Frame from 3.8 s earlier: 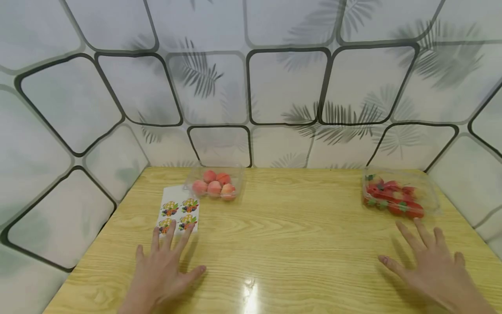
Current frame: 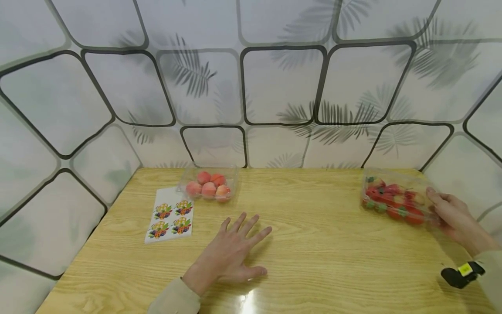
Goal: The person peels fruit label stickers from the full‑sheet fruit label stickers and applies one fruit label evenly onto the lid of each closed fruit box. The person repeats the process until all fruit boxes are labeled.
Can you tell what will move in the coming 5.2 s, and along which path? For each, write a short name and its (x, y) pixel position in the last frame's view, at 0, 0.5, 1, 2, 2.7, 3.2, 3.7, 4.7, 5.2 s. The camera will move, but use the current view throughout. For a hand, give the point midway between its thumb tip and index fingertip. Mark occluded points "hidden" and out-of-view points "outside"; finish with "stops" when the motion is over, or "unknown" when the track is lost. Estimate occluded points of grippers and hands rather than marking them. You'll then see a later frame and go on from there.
clear plastic box of strawberries: hidden hidden hidden (369, 205) (352, 210) (339, 213) (327, 218) (312, 232) (305, 235)

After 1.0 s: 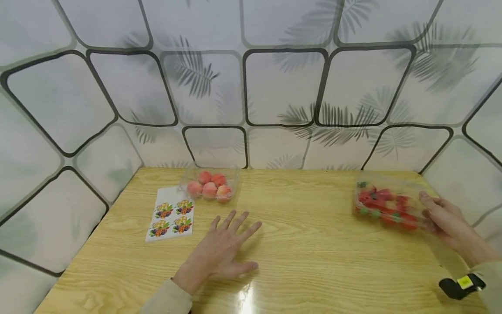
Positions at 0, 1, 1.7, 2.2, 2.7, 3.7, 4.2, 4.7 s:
clear plastic box of strawberries: hidden (368, 206) (351, 211) (339, 214) (327, 219) (312, 233) (305, 235) (302, 236)
left hand: (259, 242) (236, 233) (215, 227) (198, 223) (185, 223) (172, 224) stops

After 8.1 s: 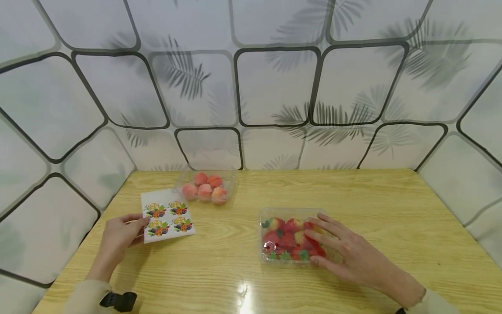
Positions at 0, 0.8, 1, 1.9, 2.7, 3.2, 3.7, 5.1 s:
white sheet of fruit label stickers: (168, 216) (144, 209) (146, 207) (158, 211) (166, 213) (171, 214) (174, 212) (192, 218)
left hand: (146, 217) (124, 212) (128, 209) (137, 211) (145, 212) (149, 213) (153, 211) (169, 213)

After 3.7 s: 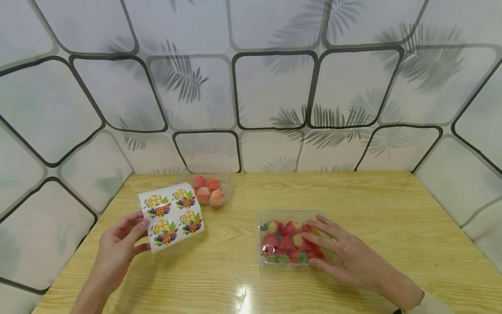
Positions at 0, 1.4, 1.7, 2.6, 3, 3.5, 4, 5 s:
white sheet of fruit label stickers: (172, 215) (190, 221) (193, 221) (215, 232) (219, 232) (226, 230) (237, 231) (253, 240)
left hand: (150, 214) (167, 217) (171, 217) (194, 227) (197, 226) (203, 224) (212, 223) (231, 238)

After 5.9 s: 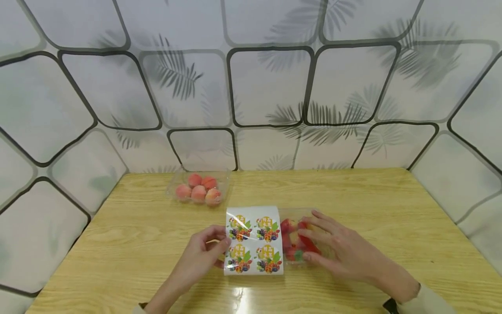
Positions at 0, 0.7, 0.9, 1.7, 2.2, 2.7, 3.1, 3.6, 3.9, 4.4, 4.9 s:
white sheet of fruit label stickers: (253, 242) (254, 236) (256, 237) (256, 243) (255, 248) (253, 249) (252, 252) (253, 253) (254, 253) (253, 253) (249, 254)
left hand: (233, 238) (232, 235) (232, 236) (244, 220) (254, 226) (252, 230) stops
right hand: (300, 244) (280, 218) (276, 219) (271, 224) (270, 227) (267, 230) (264, 229) (265, 230) (265, 230) (265, 231) (265, 234)

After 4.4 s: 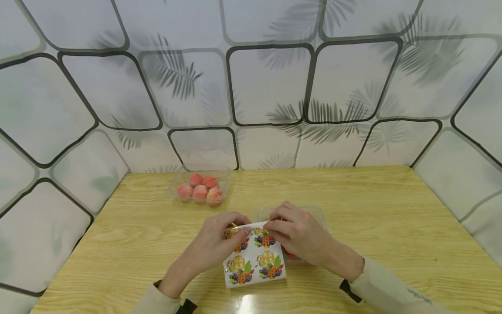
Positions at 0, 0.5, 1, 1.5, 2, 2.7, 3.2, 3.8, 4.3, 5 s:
left hand: (252, 229) (251, 228) (249, 229) (244, 239) (227, 223) (231, 232) (231, 231) (228, 229) (228, 227) (226, 225)
right hand: (266, 231) (265, 233) (265, 238) (266, 242) (269, 237) (269, 234) (270, 235) (270, 238) stops

